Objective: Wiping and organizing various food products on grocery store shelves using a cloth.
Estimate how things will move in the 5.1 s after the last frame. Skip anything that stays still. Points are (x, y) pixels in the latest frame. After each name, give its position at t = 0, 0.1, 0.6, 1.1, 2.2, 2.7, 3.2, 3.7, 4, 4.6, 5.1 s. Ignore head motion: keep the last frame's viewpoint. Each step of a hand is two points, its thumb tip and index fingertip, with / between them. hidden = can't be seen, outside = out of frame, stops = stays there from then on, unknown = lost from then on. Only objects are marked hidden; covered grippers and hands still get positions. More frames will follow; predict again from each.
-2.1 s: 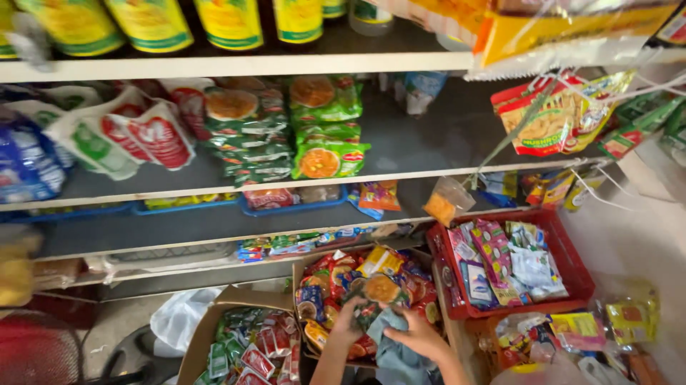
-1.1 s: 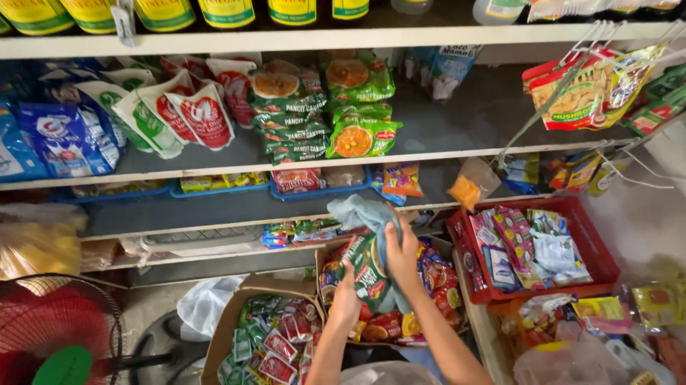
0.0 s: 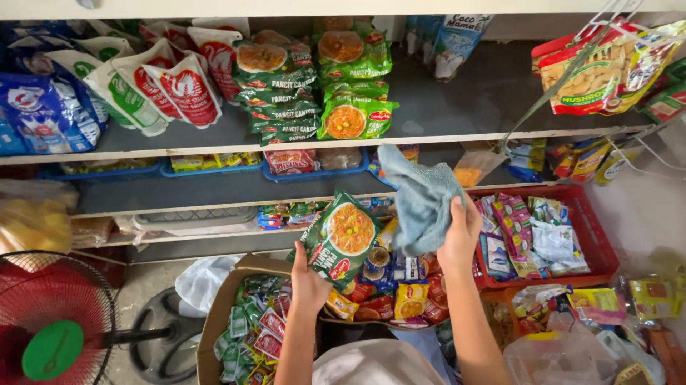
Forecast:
blue-gray cloth: (420, 201) (401, 203) (341, 205) (325, 218) (405, 233) (317, 238) (307, 249) (344, 231) (282, 257) (339, 231) (365, 220)
dark green pancit canton packet: (340, 240) (345, 235) (357, 255) (326, 258) (347, 232) (356, 200) (347, 215) (331, 250) (340, 224) (343, 258) (363, 247)
left hand: (298, 242)/(325, 229) (304, 238)/(332, 226) (325, 242)/(353, 231) (289, 250)/(324, 240) (321, 235)/(326, 228) (327, 245)/(322, 230) (309, 245)/(324, 232) (301, 255)/(312, 236) (295, 258)/(311, 238) (322, 256)/(340, 246) (374, 274)/(344, 242)
right hand: (452, 194)/(440, 189) (428, 220)/(422, 206) (372, 204)/(362, 186) (322, 285)/(344, 224) (432, 202)/(427, 192) (328, 258)/(307, 237) (329, 275)/(319, 252) (354, 213)/(355, 213) (293, 270)/(287, 261) (379, 219)/(365, 211) (400, 194)/(386, 207)

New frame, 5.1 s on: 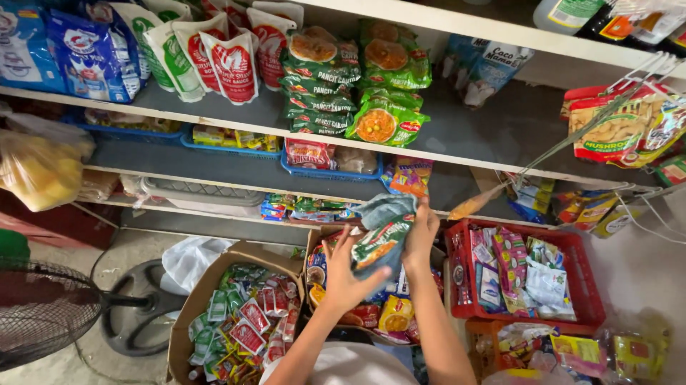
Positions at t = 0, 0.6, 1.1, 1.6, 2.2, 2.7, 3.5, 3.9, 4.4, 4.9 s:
blue-gray cloth: (386, 219) (392, 253) (336, 231) (349, 215) (342, 202) (345, 191) (337, 203) (341, 203) (361, 206) (408, 233)
dark green pancit canton packet: (381, 244) (336, 224) (326, 163) (318, 146) (319, 134) (319, 122) (318, 120) stops
left hand: (388, 270)/(365, 235) (321, 228)/(309, 230) (304, 167)/(301, 159) (303, 150)/(299, 138) (305, 136)/(297, 127) (309, 126)/(301, 116) (312, 138)/(310, 122) (311, 132)/(313, 121) (368, 199)/(357, 177) (393, 227)/(394, 220)
right hand: (424, 202)/(408, 212) (387, 220)/(384, 206) (339, 178)/(352, 157) (325, 166)/(345, 142) (328, 149)/(345, 127) (328, 137)/(341, 120) (329, 152)/(333, 134) (334, 153)/(335, 130) (369, 163)/(378, 173) (410, 233)/(428, 208)

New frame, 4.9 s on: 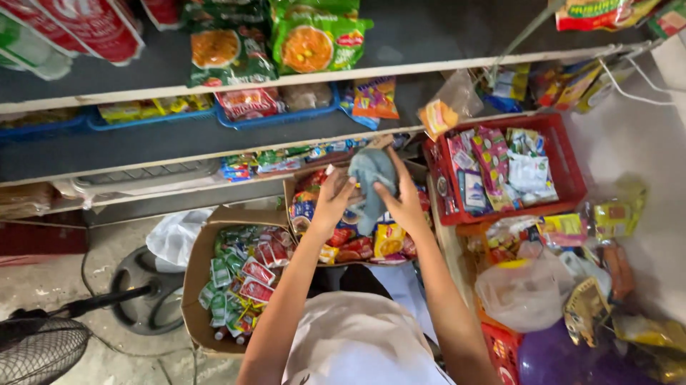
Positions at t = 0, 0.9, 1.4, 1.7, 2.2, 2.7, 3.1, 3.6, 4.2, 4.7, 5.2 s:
blue-gray cloth: (371, 184) (354, 252) (321, 256) (323, 260) (342, 253) (361, 223) (289, 245) (278, 228) (308, 221) (264, 226) (322, 219)
blue beef noodle packet: (302, 215) (302, 215) (302, 215) (294, 227) (314, 233) (306, 205) (307, 193) (310, 175) (294, 215) (284, 174) (299, 199)
left hand: (353, 181)/(354, 171) (317, 241)/(320, 244) (282, 232)/(284, 230) (290, 226)/(291, 222) (310, 231)/(310, 221) (278, 205)/(305, 192) (291, 219)/(302, 198) (259, 219)/(278, 187) (258, 218)/(288, 185) (242, 215)/(254, 192) (268, 196)/(286, 187)
right hand: (372, 186)/(387, 151) (344, 241)/(353, 233) (304, 241)/(301, 227) (299, 242)/(295, 234) (343, 240)/(332, 231) (367, 222)/(351, 183) (302, 241)/(279, 210) (301, 231)/(274, 205) (321, 196)/(312, 158) (308, 239)/(283, 220) (328, 190)/(317, 171)

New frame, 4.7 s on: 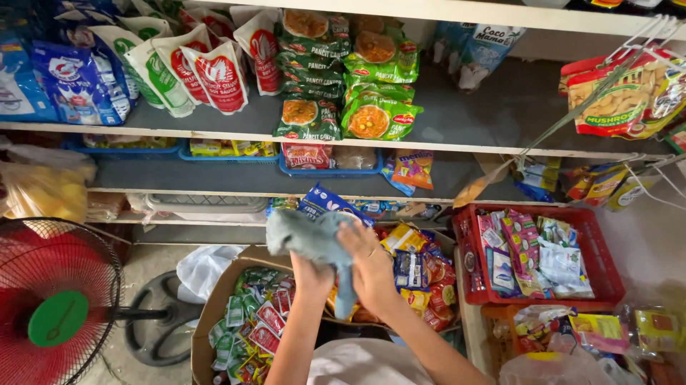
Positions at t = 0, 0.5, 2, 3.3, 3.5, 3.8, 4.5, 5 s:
blue-gray cloth: (316, 241) (363, 247) (356, 236) (369, 255) (369, 256) (367, 226) (366, 257) (348, 235)
blue beef noodle packet: (332, 209) (339, 235) (338, 243) (343, 234) (337, 226) (340, 216) (341, 231) (330, 214)
left hand: (294, 235)/(306, 218) (316, 223)/(330, 221) (333, 227)/(342, 215) (315, 228)/(339, 218) (308, 223)/(331, 212) (324, 221)/(326, 213) (329, 222)/(343, 210) (301, 212)/(343, 211)
right hand: (349, 261)/(334, 237) (373, 221)/(364, 206) (343, 227)/(354, 194) (381, 196)/(395, 196) (361, 222)/(375, 211) (358, 223)/(375, 205) (363, 211)/(369, 185) (347, 250)/(338, 222)

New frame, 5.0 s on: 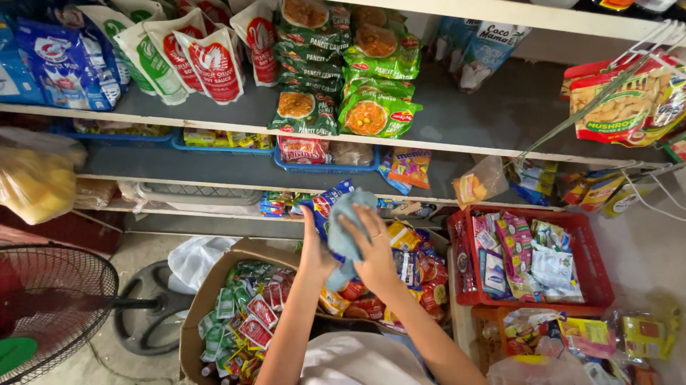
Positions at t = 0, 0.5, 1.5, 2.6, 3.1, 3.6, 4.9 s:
blue-gray cloth: (346, 233) (423, 260) (458, 198) (454, 198) (455, 226) (405, 283) (450, 225)
blue beef noodle packet: (329, 212) (368, 255) (460, 119) (434, 111) stops
blue beef noodle packet: hidden hidden (418, 224) (418, 224) (418, 224) (386, 220) (399, 223)
left hand: (300, 208)/(342, 209) (366, 217)/(377, 222) (438, 129)/(426, 122) (443, 154)/(431, 131) (401, 207)/(400, 207) (383, 253)/(381, 257) (376, 229)/(368, 228)
right hand: (345, 248)/(337, 220) (409, 227)/(395, 221) (470, 151)/(479, 140) (455, 156)/(464, 131) (489, 203)/(467, 193) (416, 255)/(418, 255) (475, 198)/(455, 195)

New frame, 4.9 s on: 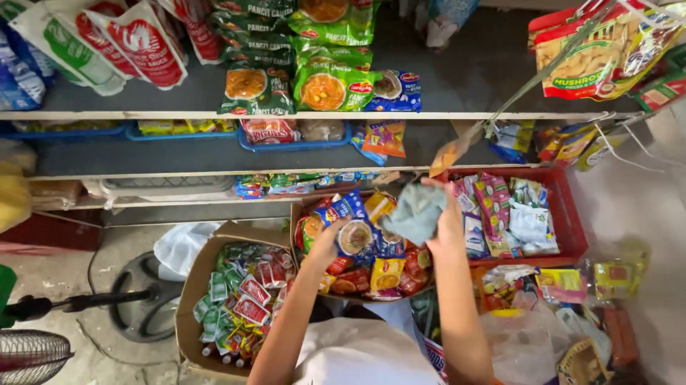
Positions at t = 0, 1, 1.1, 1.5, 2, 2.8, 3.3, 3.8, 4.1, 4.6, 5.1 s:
blue-gray cloth: (416, 213) (319, 201) (333, 212) (331, 223) (343, 246) (380, 202) (328, 213) (323, 208) (353, 251) (320, 196) (350, 222)
blue beef noodle packet: (349, 228) (302, 242) (306, 238) (346, 209) (324, 263) (320, 227) (345, 290) (368, 231) (344, 240) (311, 242) (331, 242)
left hand: (346, 218)/(340, 217) (307, 214)/(341, 215) (320, 212)/(348, 213) (307, 198)/(338, 191) (306, 214)/(329, 206) (327, 211)/(326, 204) (316, 218)/(337, 204) (302, 213)/(328, 205) (332, 216)/(351, 208) (303, 208)/(335, 194) (299, 210)/(327, 194)
right hand: (439, 184)/(419, 180) (332, 217)/(326, 201) (337, 206)/(336, 188) (345, 249)/(337, 230) (351, 220)/(353, 206) (385, 197)/(387, 188) (340, 220)/(332, 197) (339, 243)/(329, 218) (358, 194)/(351, 167) (337, 233)/(327, 210) (365, 207)/(360, 195)

